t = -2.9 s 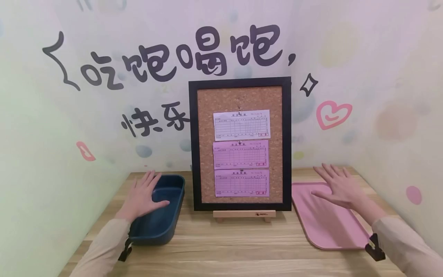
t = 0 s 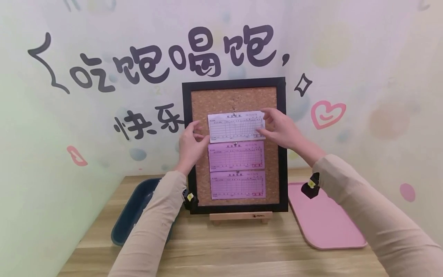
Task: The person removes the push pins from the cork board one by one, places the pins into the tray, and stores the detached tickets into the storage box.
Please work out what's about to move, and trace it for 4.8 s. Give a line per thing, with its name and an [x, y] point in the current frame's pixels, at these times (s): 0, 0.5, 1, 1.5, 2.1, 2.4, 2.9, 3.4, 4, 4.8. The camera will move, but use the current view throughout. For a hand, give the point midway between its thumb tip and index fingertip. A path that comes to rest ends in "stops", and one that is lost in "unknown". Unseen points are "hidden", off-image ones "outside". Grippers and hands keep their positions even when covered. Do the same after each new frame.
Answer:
right hand: [258, 121] [246, 120] [239, 120] [238, 118] stops

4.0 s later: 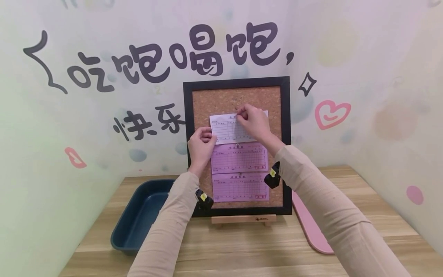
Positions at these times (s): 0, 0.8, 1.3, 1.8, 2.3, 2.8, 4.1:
white paper ticket: [239, 128] [239, 129] [239, 128] [239, 128] [238, 125] [225, 130] [174, 156]
small metal push pin: [237, 115] [237, 115] [238, 115] [238, 116] [242, 121] [258, 129] [296, 160]
right hand: [238, 115] [238, 116] [238, 116] [238, 117] [243, 122] [257, 132] [295, 163]

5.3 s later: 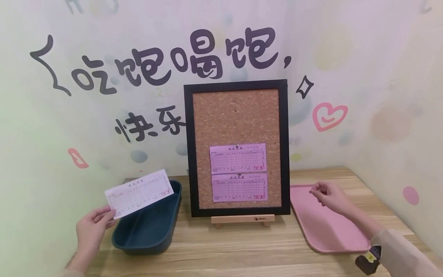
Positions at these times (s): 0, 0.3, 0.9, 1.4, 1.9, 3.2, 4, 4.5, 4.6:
white paper ticket: [140, 194] [143, 200] [145, 203] [148, 207] [150, 212] [153, 217] [160, 216] [161, 221] [161, 221]
small metal push pin: [311, 191] [313, 197] [313, 208] [312, 210] [312, 210] [314, 216] stops
left hand: [114, 208] [117, 214] [120, 215] [126, 216] [129, 218] [134, 222] [137, 223] stops
right hand: [310, 192] [312, 198] [312, 208] [312, 211] [312, 211] [312, 218] stops

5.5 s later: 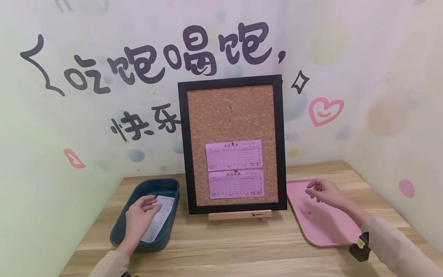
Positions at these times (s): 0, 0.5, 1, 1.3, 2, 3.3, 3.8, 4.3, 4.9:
left hand: [158, 200] [176, 188] [185, 184] [194, 179] [203, 165] [207, 162] stops
right hand: [306, 190] [297, 178] [288, 167] [281, 162] [267, 154] [239, 145] [237, 143] stops

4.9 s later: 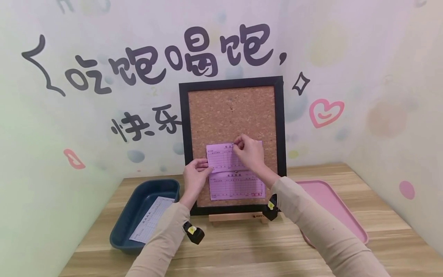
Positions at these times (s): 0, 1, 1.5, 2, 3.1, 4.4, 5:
pink paper ticket: [235, 157] [234, 157] [234, 156] [235, 156] [224, 157] [174, 169] [154, 177]
small metal push pin: [234, 144] [234, 144] [234, 143] [234, 145] [253, 151] [293, 172] [303, 183]
left hand: [210, 164] [209, 164] [208, 163] [208, 163] [198, 164] [147, 181] [127, 192]
right hand: [235, 144] [234, 145] [234, 145] [234, 146] [253, 153] [293, 173] [302, 185]

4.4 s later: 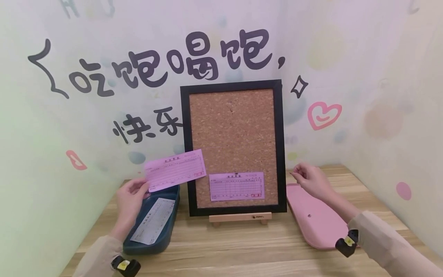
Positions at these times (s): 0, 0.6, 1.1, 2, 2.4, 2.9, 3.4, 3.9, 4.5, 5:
pink paper ticket: [175, 170] [155, 179] [147, 190] [146, 207] [149, 209] [151, 213] [153, 214] [157, 218] stops
small metal push pin: [291, 172] [301, 184] [305, 195] [310, 213] [312, 217] [311, 221] stops
left hand: [149, 182] [128, 193] [123, 205] [124, 217] [130, 218] [134, 221] [136, 222] [138, 221] [150, 215] [168, 201]
right hand: [292, 174] [301, 186] [305, 195] [310, 214] [311, 218] [311, 221] [311, 221] [311, 221] [310, 220] [306, 208]

